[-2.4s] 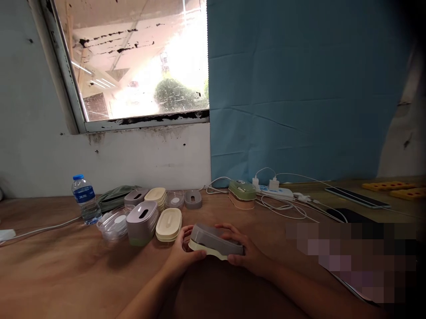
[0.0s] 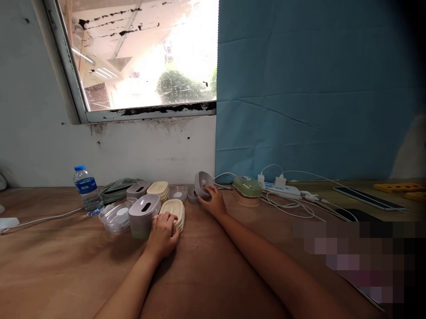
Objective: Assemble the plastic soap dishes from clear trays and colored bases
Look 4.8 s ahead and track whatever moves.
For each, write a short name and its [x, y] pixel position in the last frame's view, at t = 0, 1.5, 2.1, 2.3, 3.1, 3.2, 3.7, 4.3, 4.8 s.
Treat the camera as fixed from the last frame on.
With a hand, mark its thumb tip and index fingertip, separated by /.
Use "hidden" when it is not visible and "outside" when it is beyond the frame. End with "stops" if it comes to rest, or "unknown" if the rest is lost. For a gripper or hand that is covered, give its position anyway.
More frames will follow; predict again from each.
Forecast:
gray slotted soap dish shell: [204, 184] [196, 192] stops
green slotted soap dish shell: [248, 186] [248, 186] [248, 186] [248, 186] [248, 186] [245, 184] [236, 178] [231, 259] [229, 263]
clear plastic lid with sticker: [248, 183] [248, 183] [248, 183] [248, 183] [245, 182] [245, 181] [236, 175] [230, 250] [228, 251]
left hand: [176, 227]/[179, 223] [175, 228]/[178, 222] [176, 228]/[179, 222] [176, 228]/[179, 222] [177, 229]/[180, 220] [177, 229]/[181, 220] [178, 228]/[179, 216] [215, 269]/[212, 233] [213, 270]/[214, 241]
right hand: [201, 197]/[202, 189] [193, 205]/[193, 196] [193, 204]/[192, 195] [193, 205]/[193, 195] [232, 188]/[233, 177] [240, 187]/[246, 176] [232, 185]/[245, 176] [246, 278]/[240, 239] [248, 279]/[239, 243]

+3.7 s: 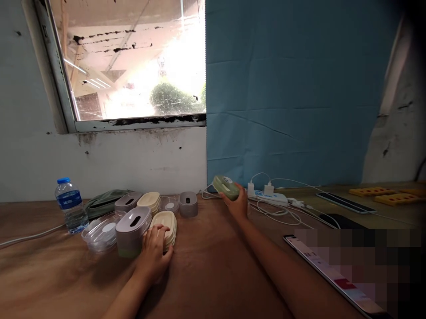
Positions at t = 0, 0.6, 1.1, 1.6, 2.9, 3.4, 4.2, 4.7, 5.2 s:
green slotted soap dish shell: [226, 187] [224, 274] [221, 278] [222, 282] [222, 282] [222, 282] [222, 282] [222, 281] [222, 273]
clear plastic lid with sticker: [227, 183] [222, 264] [220, 266] [238, 239] [179, 208] [173, 200] [176, 202] [170, 204] [170, 204]
left hand: [169, 243]/[170, 229] [207, 287]/[203, 247] [205, 288]/[205, 255] [196, 269]/[207, 253] [182, 224]/[186, 221] [174, 200]/[175, 199] [182, 208]/[182, 202] [212, 318]/[206, 249] [210, 304]/[195, 240]
right hand: [223, 194]/[235, 184] [239, 294]/[231, 251] [241, 296]/[231, 256] [250, 242]/[244, 240] [241, 247]/[241, 256] [243, 252]/[244, 261] [241, 252]/[242, 262] [249, 298]/[229, 255] [248, 317]/[228, 246]

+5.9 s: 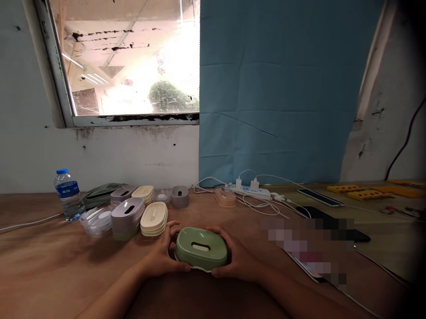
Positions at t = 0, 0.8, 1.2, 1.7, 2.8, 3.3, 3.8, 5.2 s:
green slotted soap dish shell: [201, 248] [219, 215] [224, 212] [227, 211] [223, 214] [217, 219] [217, 216] [180, 188]
cream soap dish tray: [200, 249] [198, 250] [199, 253] [189, 223] [154, 211] stops
left hand: [188, 269]/[181, 224] [189, 274]/[191, 246] [181, 274]/[190, 261] [185, 246]/[192, 247] [157, 222]/[159, 213] [161, 225]/[165, 216] [163, 229]/[170, 221] [161, 226]/[166, 219]
right hand: [216, 276]/[208, 230] [228, 223]/[219, 222] [233, 214]/[227, 217] [236, 213]/[228, 216] [231, 215]/[223, 219] [226, 226]/[218, 226] [215, 238]/[214, 223] [181, 191]/[181, 188]

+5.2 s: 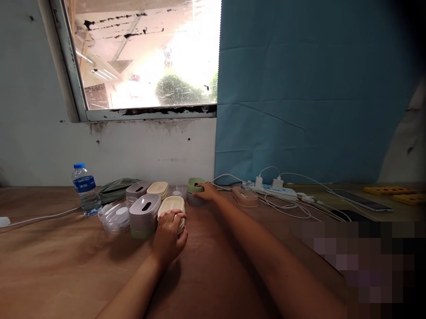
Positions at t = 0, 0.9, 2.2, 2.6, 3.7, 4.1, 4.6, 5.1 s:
peach slotted soap dish shell: [245, 196] [245, 196] [243, 209] [245, 244] [248, 261] [274, 262] stops
clear plastic lid with sticker: [245, 192] [245, 192] [243, 205] [239, 235] [235, 242] [250, 217] [259, 211] [264, 213]
left hand: [182, 227]/[188, 220] [183, 228]/[188, 220] [193, 238]/[203, 232] [205, 253]/[224, 235] [202, 258]/[224, 255] [200, 244]/[215, 238] [200, 243]/[215, 237] [262, 251]/[270, 236]
right hand: [197, 189]/[197, 186] [208, 189]/[213, 175] [249, 211]/[251, 207] [252, 245]/[245, 229] [249, 261]/[246, 237] [268, 232]/[256, 221] [273, 220]/[259, 221] [263, 233]/[262, 228]

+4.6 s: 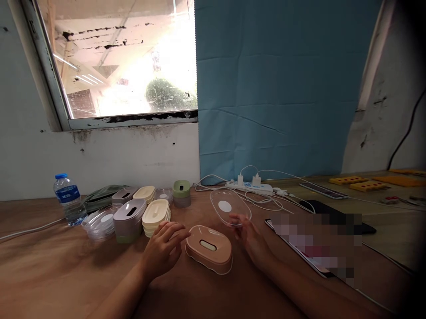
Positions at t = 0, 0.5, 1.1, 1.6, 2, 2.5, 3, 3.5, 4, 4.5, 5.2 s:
peach slotted soap dish shell: [208, 248] [208, 248] [208, 248] [208, 248] [208, 248] [208, 248] [210, 247] [210, 247] [210, 247] [208, 245] [204, 238]
clear plastic lid with sticker: [230, 207] [231, 208] [216, 188] [159, 178] [164, 192] stops
cream soap dish tray: [208, 245] [208, 245] [208, 245] [208, 245] [208, 245] [208, 245] [208, 246] [208, 246] [208, 246] [207, 244] [202, 236]
left hand: [177, 241]/[191, 234] [228, 242]/[235, 228] [215, 199]/[215, 200] [161, 187]/[163, 185] [162, 191]/[164, 190] [162, 196]/[165, 195] [162, 197]/[165, 195] [161, 199]/[165, 195] [162, 198]/[165, 195] [162, 199]/[165, 197] [194, 238]/[197, 221]
right hand: [240, 214]/[231, 216] [229, 226]/[232, 222] [232, 221]/[229, 213] [226, 229]/[223, 226] [227, 231]/[224, 228] [227, 233]/[224, 232] [223, 247]/[216, 235] [224, 259]/[212, 242] [225, 271]/[211, 245] [234, 270]/[212, 247] [220, 265]/[210, 247]

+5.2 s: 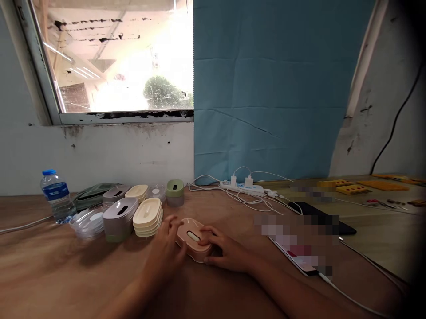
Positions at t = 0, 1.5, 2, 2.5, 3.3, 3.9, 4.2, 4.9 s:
peach slotted soap dish shell: [194, 238] [191, 230] [203, 218] [209, 214] [214, 212] [214, 211] [213, 211] [188, 197]
cream soap dish tray: [193, 237] [188, 238] [190, 242] [189, 238] [152, 204] [148, 210] stops
left hand: [184, 238]/[188, 221] [187, 235]/[182, 231] [180, 237]/[177, 231] [183, 253]/[186, 234] [156, 220]/[163, 214] [150, 221]/[155, 214] [155, 223]/[157, 212] [152, 224]/[156, 211]
right hand: [209, 265]/[200, 247] [202, 245]/[199, 235] [211, 229]/[208, 225] [215, 222]/[213, 224] [219, 218]/[216, 219] [219, 218]/[216, 217] [219, 218]/[216, 219] [187, 214]/[188, 205]

